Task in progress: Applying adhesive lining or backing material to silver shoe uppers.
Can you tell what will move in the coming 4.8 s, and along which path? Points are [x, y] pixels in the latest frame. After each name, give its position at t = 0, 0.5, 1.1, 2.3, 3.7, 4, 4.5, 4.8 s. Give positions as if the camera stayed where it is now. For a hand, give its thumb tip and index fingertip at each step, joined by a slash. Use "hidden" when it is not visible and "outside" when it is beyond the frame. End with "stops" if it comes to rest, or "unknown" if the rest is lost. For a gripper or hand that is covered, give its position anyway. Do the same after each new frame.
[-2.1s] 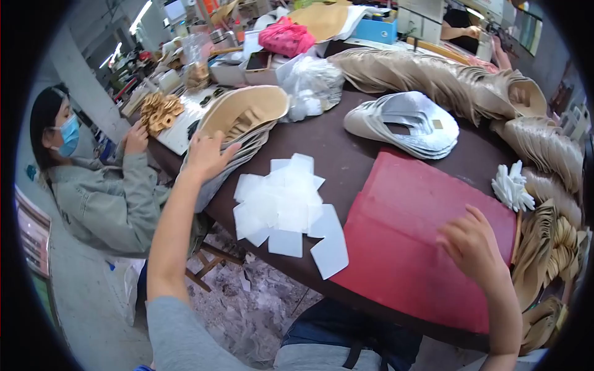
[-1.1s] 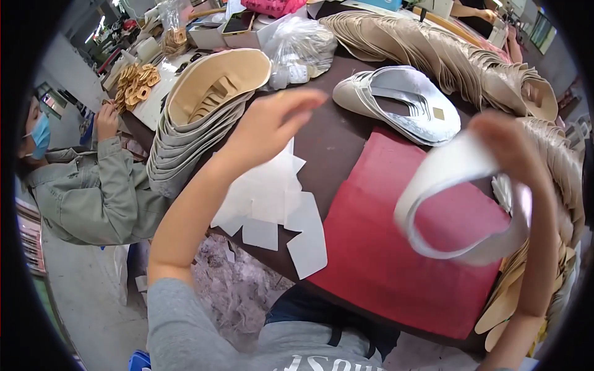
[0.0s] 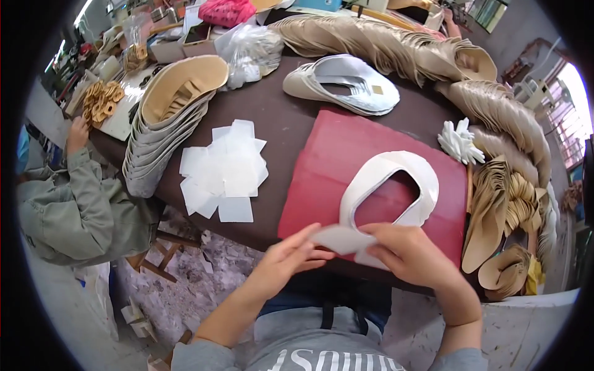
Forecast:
silver shoe upper: [392, 185] [438, 149] [422, 136] [430, 144] [448, 144] [439, 159] [441, 165] [433, 189]
white heel stiffener sheet: [351, 244] [484, 180] [465, 158] [409, 174] [423, 195] [417, 201] [412, 183] [408, 195]
left hand: [321, 251]/[331, 229] [456, 211]/[466, 171] [467, 181]/[464, 176] [451, 177]/[441, 167] [473, 158]/[466, 144] [465, 165]/[450, 160] [433, 197]/[433, 178] [446, 186]/[445, 176]
right hand: [378, 242]/[371, 234] [495, 214]/[504, 199] [478, 195]/[495, 170] [482, 190]/[479, 179] [487, 189]/[478, 183] [477, 196]/[475, 189] [509, 193]/[497, 203] [474, 202]/[462, 215]

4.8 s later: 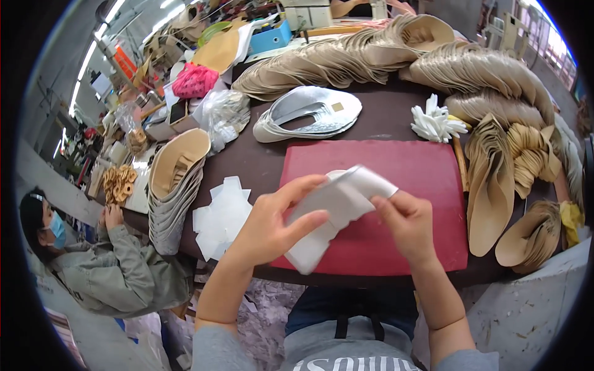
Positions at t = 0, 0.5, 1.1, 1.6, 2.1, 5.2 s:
silver shoe upper: [336, 204] [332, 193] [326, 236] [307, 180] [355, 174] [350, 209]
white heel stiffener sheet: [334, 211] [338, 212] hidden hidden hidden [362, 219]
left hand: [317, 205]/[320, 195] [344, 311]/[363, 310] [348, 216]/[347, 203] [306, 173]/[299, 164] [334, 223]/[344, 214] [364, 222]/[367, 211]
right hand: [373, 206]/[370, 220] [369, 192]/[359, 188] [372, 213]/[368, 212] [463, 118]/[457, 109] [416, 107]/[420, 105] [416, 193]/[417, 175]

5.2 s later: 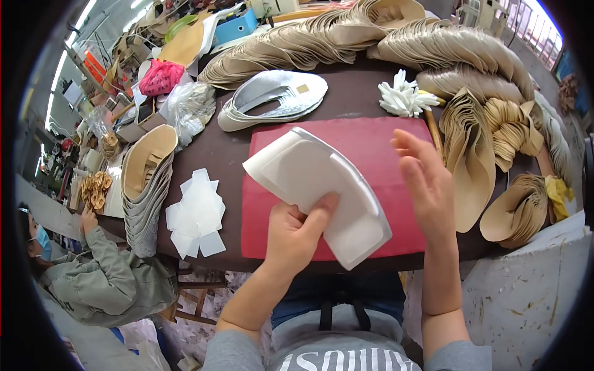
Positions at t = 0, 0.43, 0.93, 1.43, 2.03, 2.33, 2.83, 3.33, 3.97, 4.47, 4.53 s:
silver shoe upper: [316, 190] [329, 209] [384, 179] [370, 175] [343, 188] [343, 188] [343, 188] [343, 188] [331, 215] stops
white heel stiffener sheet: [325, 199] [336, 231] hidden hidden hidden hidden hidden hidden hidden hidden hidden
white foam strip: [353, 181] [362, 252] hidden hidden hidden hidden hidden hidden hidden hidden hidden
tan shoe lining: [506, 215] [506, 215] [506, 215] [506, 215] [514, 199] [489, 219] [482, 229] [347, 208] [334, 222] stops
left hand: [328, 203]/[331, 190] [348, 245]/[357, 221] [374, 125]/[374, 111] [370, 143]/[352, 120] [388, 215]/[398, 195] [441, 225]/[438, 213] [480, 219]/[470, 212] [320, 200]/[314, 184] [313, 229]/[301, 213] [312, 229]/[301, 214] [308, 229]/[297, 213]
right hand: [386, 165]/[386, 146] [381, 206]/[371, 189] [436, 229]/[447, 222] [423, 228]/[429, 214] [496, 220]/[499, 217] [492, 239]/[502, 232] [487, 238]/[499, 230] [383, 191]/[382, 171] [364, 219]/[363, 203] stops

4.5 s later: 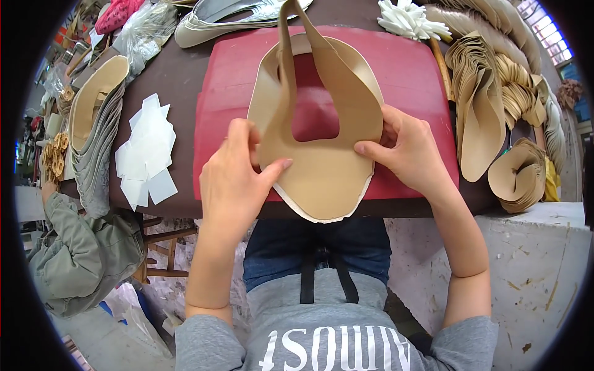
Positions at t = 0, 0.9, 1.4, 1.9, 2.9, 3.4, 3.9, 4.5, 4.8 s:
silver shoe upper: [311, 137] [305, 129] [297, 143] [296, 136] [277, 117] [320, 67] [330, 69] [383, 71] [392, 62]
tan shoe lining: [320, 148] [321, 139] [306, 156] [304, 153] [266, 129] [321, 66] [334, 68] [422, 75] [427, 74]
left hand: [273, 165]/[255, 139] [369, 193]/[363, 153] [352, 188]/[356, 155] [354, 191]/[352, 158] [357, 142]/[347, 117] [365, 129]/[359, 104] [382, 117]/[376, 95] [385, 115]/[380, 116] [395, 106]/[391, 104]
right hand: [368, 150]/[365, 124] [373, 100]/[366, 84] [382, 99]/[378, 86] [374, 102]/[370, 90] [381, 82]/[374, 73] [387, 75]/[378, 58] [398, 78]/[399, 71] [415, 95]/[424, 92] [419, 96]/[429, 98]

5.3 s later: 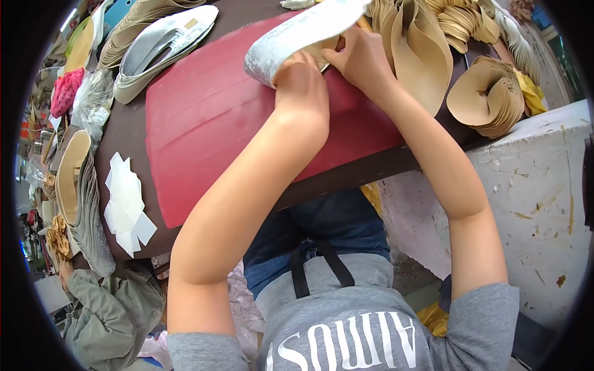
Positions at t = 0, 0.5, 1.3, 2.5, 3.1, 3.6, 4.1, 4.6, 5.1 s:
silver shoe upper: [302, 39] [225, 98] [167, 151] [164, 152] [169, 146] [156, 113] [165, 133] [197, 108] [197, 113]
tan shoe lining: [316, 54] [243, 100] [183, 153] [169, 172] [177, 159] [153, 104] [158, 116] [210, 83] [204, 96]
left hand: [301, 81]/[296, 73] [187, 151]/[186, 148] [180, 194]/[167, 167] [179, 219]/[167, 187] [152, 212]/[144, 188] [153, 231]/[153, 219] [174, 211]/[174, 197] [182, 207]/[183, 199] [183, 201]/[180, 204]
right hand: [328, 47]/[339, 45] [266, 134]/[240, 105] [214, 157]/[198, 153] [164, 181]/[180, 145] [200, 217]/[187, 167] [230, 198]/[213, 192] [214, 191]/[203, 181] [229, 182]/[214, 168] [277, 130]/[263, 91]

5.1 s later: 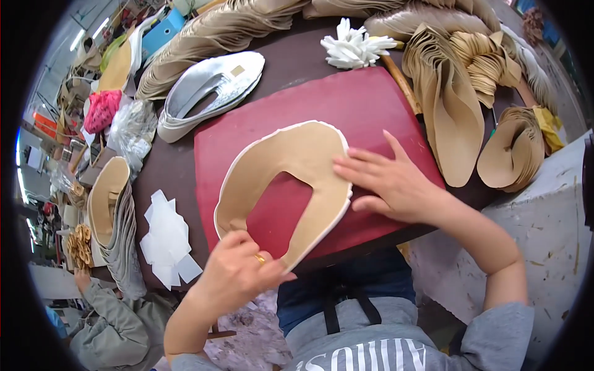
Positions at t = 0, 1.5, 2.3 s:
silver shoe upper: [283, 190] [145, 221] [171, 216]
tan shoe lining: [290, 176] [164, 259] [189, 239]
left hand: [272, 262]/[268, 265] [124, 268]/[145, 290] [168, 267]/[194, 287]
right hand: [349, 210]/[339, 176] [191, 321]/[165, 291] [208, 303]/[200, 296]

